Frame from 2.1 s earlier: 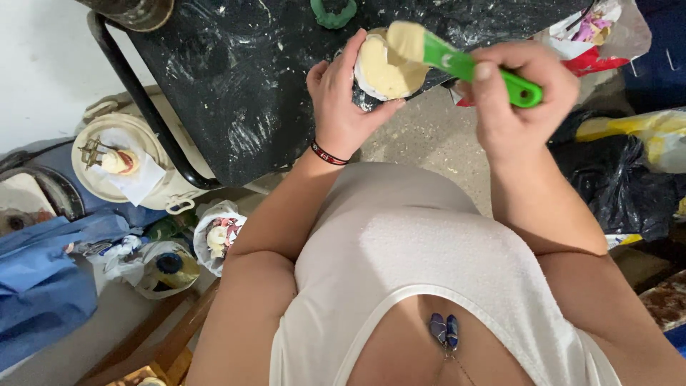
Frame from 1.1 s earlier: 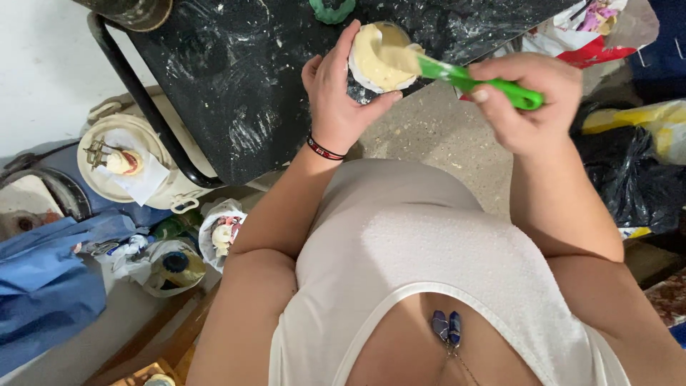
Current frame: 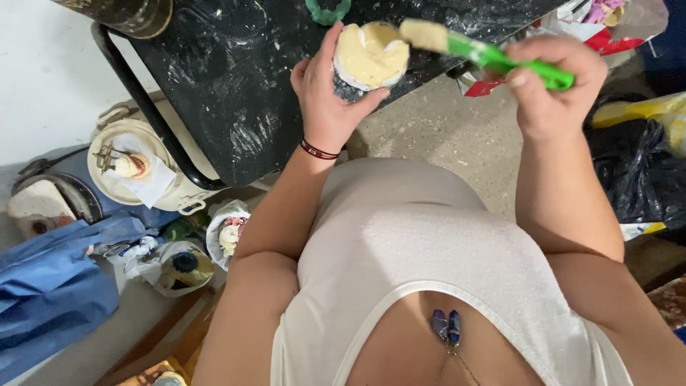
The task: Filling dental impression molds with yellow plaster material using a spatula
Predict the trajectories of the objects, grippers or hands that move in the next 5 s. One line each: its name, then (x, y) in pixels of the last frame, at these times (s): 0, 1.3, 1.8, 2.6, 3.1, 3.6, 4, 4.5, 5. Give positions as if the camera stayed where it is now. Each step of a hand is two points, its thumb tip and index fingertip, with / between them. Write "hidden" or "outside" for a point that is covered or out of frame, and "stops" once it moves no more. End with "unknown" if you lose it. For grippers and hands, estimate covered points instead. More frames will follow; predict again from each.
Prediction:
green-handled spatula: (485, 55) (403, 78) (428, 59) (419, 65) (421, 76) (447, 76) (446, 75) (482, 44) (411, 65)
horseshoe-shaped white dental mold: (370, 58) (324, 53) (315, 51) (321, 58) (351, 61) (351, 64) (352, 63) (353, 63) (373, 20)
left hand: (388, 93)/(337, 31) (345, 78)/(303, 38) (340, 74)/(287, 30) (345, 80)/(293, 36) (373, 88)/(326, 32) (374, 92)/(326, 33) (374, 94)/(327, 35) (371, 95)/(323, 35) (383, 58)/outside
right hand: (514, 73)/(508, 54) (435, 66)/(422, 71) (462, 55)/(451, 60) (443, 45)/(447, 49) (434, 92)/(441, 76) (457, 95)/(465, 75) (463, 90)/(470, 71) (506, 55)/(508, 39) (426, 72)/(449, 33)

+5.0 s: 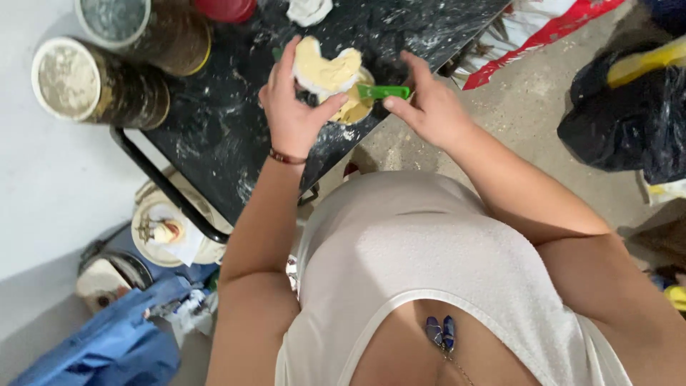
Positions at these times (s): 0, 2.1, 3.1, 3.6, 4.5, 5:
horseshoe-shaped white dental mold: (326, 69) outside outside outside hidden hidden
small round white dental mold: hidden hidden outside (350, 30) (310, 120) (308, 119)
irregular white dental mold: hidden outside (393, 42) stops
left hand: (344, 97)/(299, 42) outside (376, 17)/outside unknown
right hand: (386, 100)/(402, 58) (525, 96)/(532, 83) (494, 71)/(505, 49) (486, 88)/(491, 69) (375, 96)/(368, 84) (402, 76)/(393, 83)

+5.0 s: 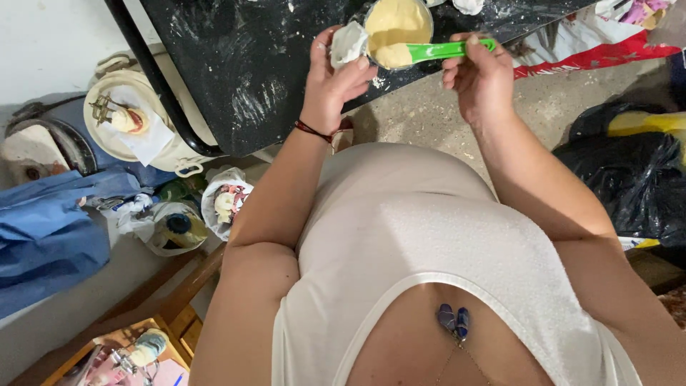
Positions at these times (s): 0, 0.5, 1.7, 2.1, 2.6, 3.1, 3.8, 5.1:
green-handled spatula: (434, 50) (457, 35) (467, 27) (432, 43) (421, 36) (423, 19) (422, 26) hidden
small round white dental mold: (348, 46) (374, 36) (340, 29) (297, 45) (328, 62) (367, 56) (371, 62) (369, 63)
left hand: (361, 64)/(340, 31) (396, 62)/(348, 2) (364, 55)/outside (323, 66)/(262, 16) (350, 84)/(302, 30) (380, 86)/(348, 27) (382, 86)/(354, 29) (376, 92)/(357, 29)
right hand: (469, 38)/(455, 42) (479, 37)/(480, 30) (476, 32)/(481, 23) (430, 41)/(434, 35) (421, 30)/(423, 24) (427, 5)/(430, 10) (430, 11)/(433, 11) unknown

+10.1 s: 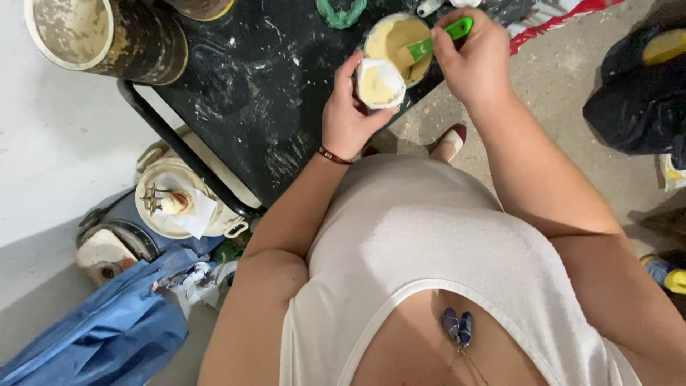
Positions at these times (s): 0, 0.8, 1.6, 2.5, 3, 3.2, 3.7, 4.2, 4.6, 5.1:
green-handled spatula: (431, 43) (433, 41) (436, 39) (436, 40) (435, 48) (434, 45) (445, 42) (434, 70) (454, 49) (436, 95)
small round white dental mold: (381, 85) (381, 79) (380, 77) (381, 79) (383, 88) (383, 86) (354, 75) (350, 73) (360, 72) (383, 73)
left hand: (394, 109)/(359, 56) (395, 110)/(362, 57) (395, 107)/(361, 56) (395, 109)/(363, 55) (396, 111)/(364, 55) (394, 110)/(363, 57) (374, 99)/(338, 53) (366, 95)/(343, 54) (380, 98)/(335, 44) (401, 105)/(362, 46)
right hand: (439, 30)/(444, 28) (439, 32)/(443, 31) (441, 32)/(443, 32) (441, 31)/(444, 33) (442, 32)/(446, 31) (440, 32)/(444, 33) (442, 49)/(441, 39) (459, 60)/(447, 61) (488, 47)/(477, 45) (447, 117)/(449, 101)

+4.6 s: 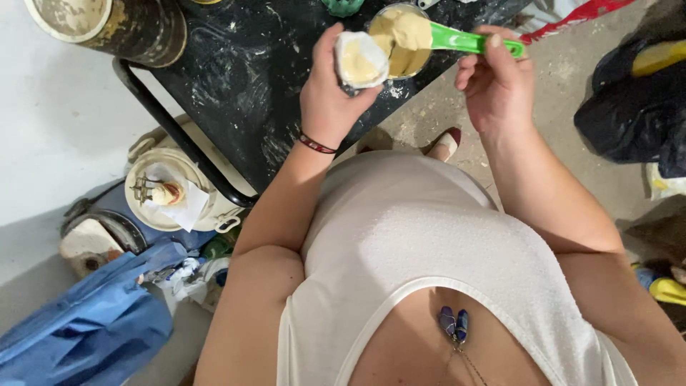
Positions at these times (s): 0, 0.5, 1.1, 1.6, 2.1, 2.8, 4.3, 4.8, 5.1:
green-handled spatula: (454, 40) (437, 82) (444, 87) (447, 68) (423, 61) (436, 50) (438, 74) (451, 82) (448, 85)
small round white dental mold: (361, 60) (384, 61) (381, 68) (370, 59) (353, 52) (348, 64) (377, 57) (368, 56) (367, 57)
left hand: (380, 87)/(338, 30) (401, 95)/(365, 32) (398, 93)/(361, 34) (386, 89)/(347, 31) (368, 70)/(348, 40) (373, 89)/(332, 41) (393, 89)/(351, 26) (387, 83)/(342, 24) (387, 83)/(341, 24)
right hand: (488, 38)/(478, 37) (447, 104)/(450, 88) (461, 103)/(460, 86) (467, 81)/(465, 65) (425, 70)/(423, 55) (475, 54)/(460, 56) (451, 99)/(453, 83) (467, 109)/(468, 94) (464, 106)/(466, 89)

